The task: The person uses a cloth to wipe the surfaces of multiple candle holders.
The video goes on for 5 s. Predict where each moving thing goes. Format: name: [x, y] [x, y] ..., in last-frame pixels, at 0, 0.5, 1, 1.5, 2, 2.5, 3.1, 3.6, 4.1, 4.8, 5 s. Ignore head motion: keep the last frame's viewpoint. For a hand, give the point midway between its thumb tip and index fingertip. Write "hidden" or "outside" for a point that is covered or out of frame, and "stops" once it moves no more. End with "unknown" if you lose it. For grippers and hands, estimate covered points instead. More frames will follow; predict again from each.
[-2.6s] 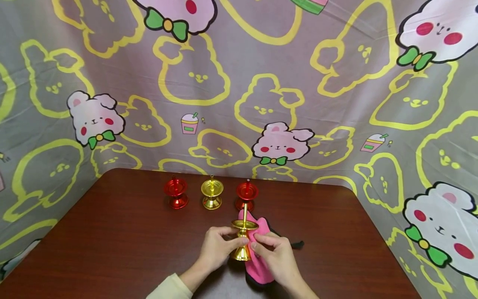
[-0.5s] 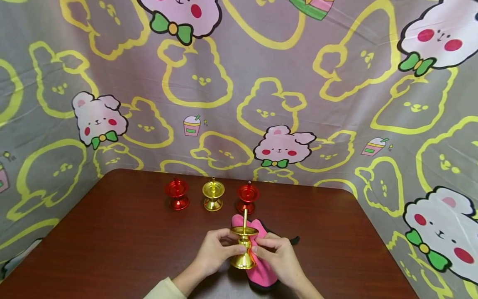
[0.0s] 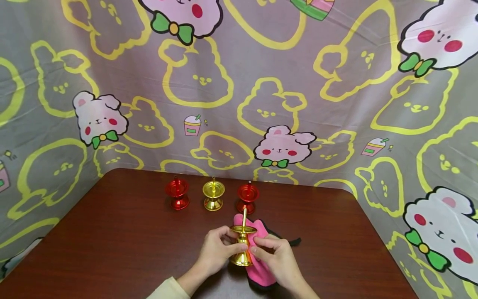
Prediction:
gold candle holder: [243, 243] [243, 242] [247, 240] [245, 243] [246, 241] [247, 241] [245, 238] [245, 238] [248, 239] [258, 229] [262, 225]
pink cloth with black trim: [261, 253] [261, 256] [265, 254] [264, 254] [262, 253] [262, 252] [262, 251] [262, 254] [265, 255] [283, 253] [294, 252]
left hand: [243, 244] [243, 244] [243, 239] [246, 243] [248, 241] [250, 240] [248, 238] [247, 238] [250, 239] [259, 227] [262, 225]
right hand: [251, 245] [251, 245] [258, 240] [255, 242] [254, 242] [253, 242] [253, 241] [252, 242] [259, 242] [294, 239] [307, 239]

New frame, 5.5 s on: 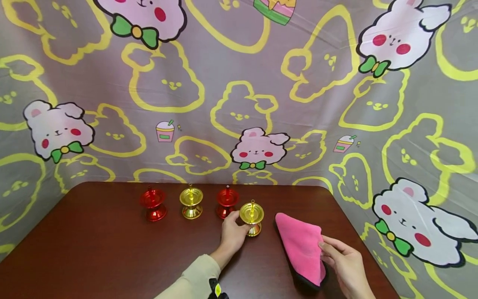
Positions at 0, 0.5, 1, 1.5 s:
gold candle holder: [252, 219] [256, 211] [258, 207] [259, 204]
left hand: [252, 220] [255, 212] [256, 208] [258, 205]
right hand: [319, 239] [327, 244] [328, 252] [329, 256]

